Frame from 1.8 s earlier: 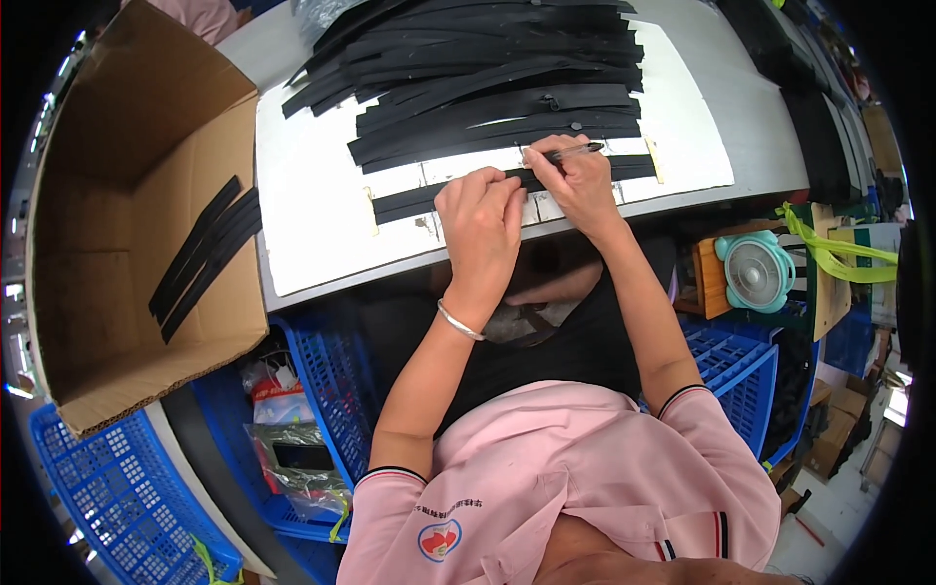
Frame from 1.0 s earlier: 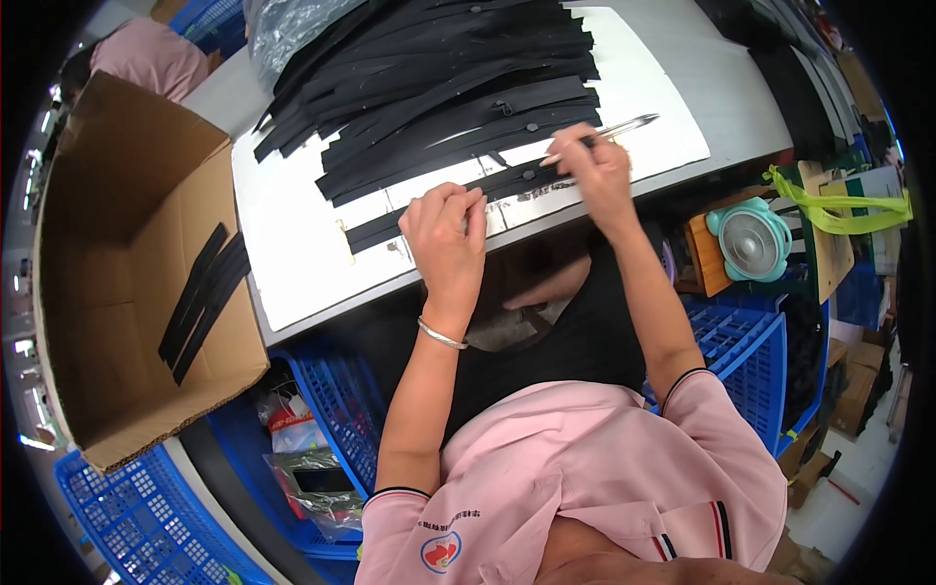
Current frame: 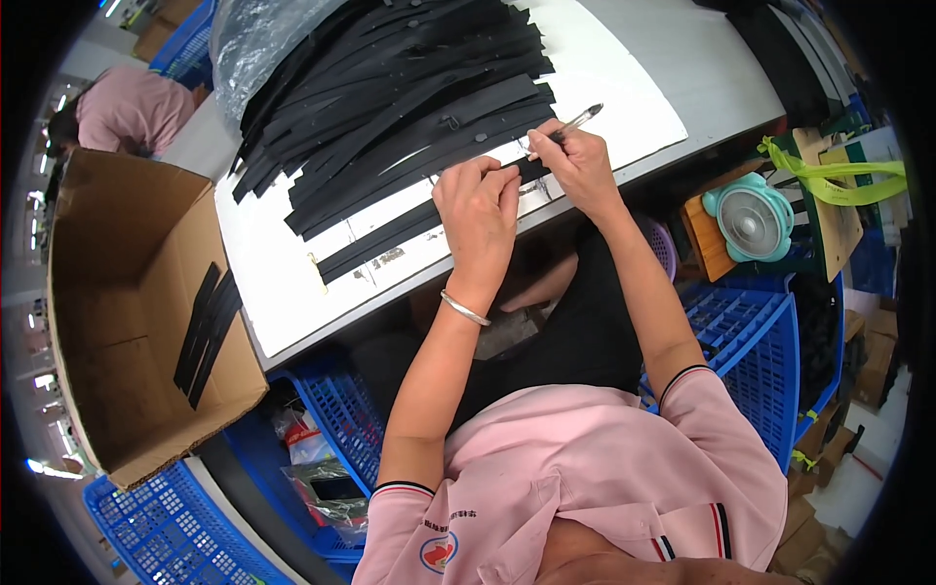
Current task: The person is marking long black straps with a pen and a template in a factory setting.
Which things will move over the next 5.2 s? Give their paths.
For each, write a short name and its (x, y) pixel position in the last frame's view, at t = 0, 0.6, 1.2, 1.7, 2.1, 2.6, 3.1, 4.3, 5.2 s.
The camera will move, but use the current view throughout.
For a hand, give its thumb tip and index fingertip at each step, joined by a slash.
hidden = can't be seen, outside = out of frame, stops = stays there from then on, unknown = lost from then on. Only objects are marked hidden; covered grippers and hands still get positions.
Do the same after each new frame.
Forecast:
clear pen with black grip: (567, 127) (584, 125) (583, 123) (518, 154) (520, 147) (531, 127) (538, 132) (600, 206) (417, 200)
black zipper strap: (433, 215) (433, 215) (423, 217) (410, 176) (408, 170) (413, 164) (413, 164) hidden hidden
black zipper strap: (209, 329) (209, 329) (200, 344) (226, 326) (251, 312) (239, 318) (250, 314) (439, 203) (439, 204)
black zipper strap: (214, 344) (214, 344) (212, 358) (241, 348) (257, 337) (247, 344) (264, 328) (298, 229) (298, 229)
black zipper strap: (196, 322) (196, 322) (191, 335) (220, 304) (250, 271) (250, 260) stops
left hand: (514, 184)/(513, 173) (337, 246)/(328, 202) (214, 302)/(207, 286) (260, 297)/(257, 276) (299, 302)/(277, 281) (254, 300)/(251, 287) (259, 272)/(256, 262) (418, 268)/(386, 235) (408, 277)/(357, 254)
right hand: (531, 136)/(536, 148) (547, 137)/(546, 155) (543, 131)/(537, 144) (480, 148)/(487, 131) (490, 128)/(488, 114) (490, 106)/(492, 93) (493, 105)/(499, 93) (570, 181)/(568, 147) (372, 224)/(369, 217)

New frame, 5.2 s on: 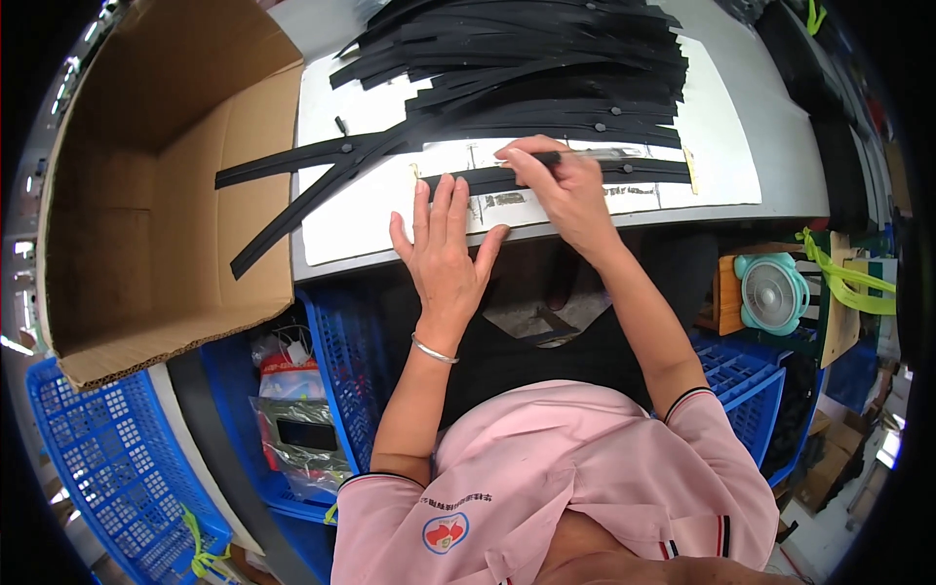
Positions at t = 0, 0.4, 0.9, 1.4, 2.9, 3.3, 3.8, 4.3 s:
clear pen with black grip: (563, 156) (532, 149) (523, 153) (512, 152) (615, 152) (609, 149) (699, 156) (694, 151)
left hand: (499, 228)/(459, 186) (507, 229)/(464, 184) (507, 228)/(465, 183) (504, 229)/(463, 183) (564, 187)/(560, 174) (561, 185)/(559, 177) (555, 187)/(552, 181) (566, 181)/(565, 171)
right hand: (511, 160)/(502, 153) (488, 159)/(493, 170) (483, 162)/(491, 165) (480, 175)/(485, 180) (577, 147)/(580, 157) (574, 160)/(579, 170) (654, 150)/(643, 163) (661, 145)/(653, 158)

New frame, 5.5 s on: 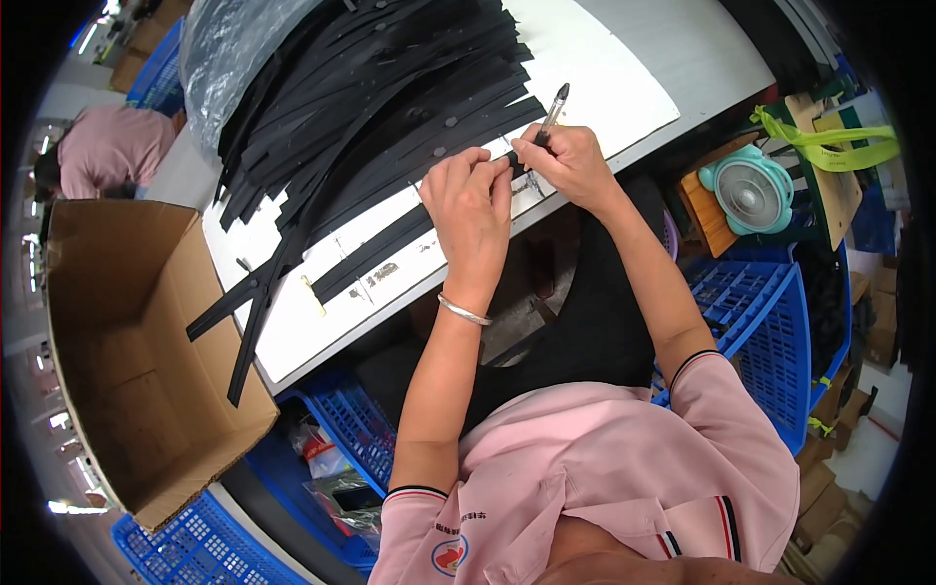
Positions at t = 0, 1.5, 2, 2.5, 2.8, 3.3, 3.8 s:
clear pen with black grip: (550, 120) (555, 160) (583, 207) (605, 193) (600, 191) (395, 215) (395, 219)
black zipper strap: (292, 246) (398, 244) (431, 214) stops
left hand: (508, 174)/(502, 166) (469, 237)/(441, 202) (459, 251)/(418, 212) (399, 293)/(354, 268) (406, 290)/(357, 266) (410, 286)/(359, 264) (413, 285)/(351, 265)
right hand: (515, 145)/(525, 153) (512, 140)/(518, 117) (555, 179)/(554, 147) (574, 165)/(574, 144) (562, 162)/(555, 140) (360, 240)/(373, 242) (364, 246)/(371, 239)

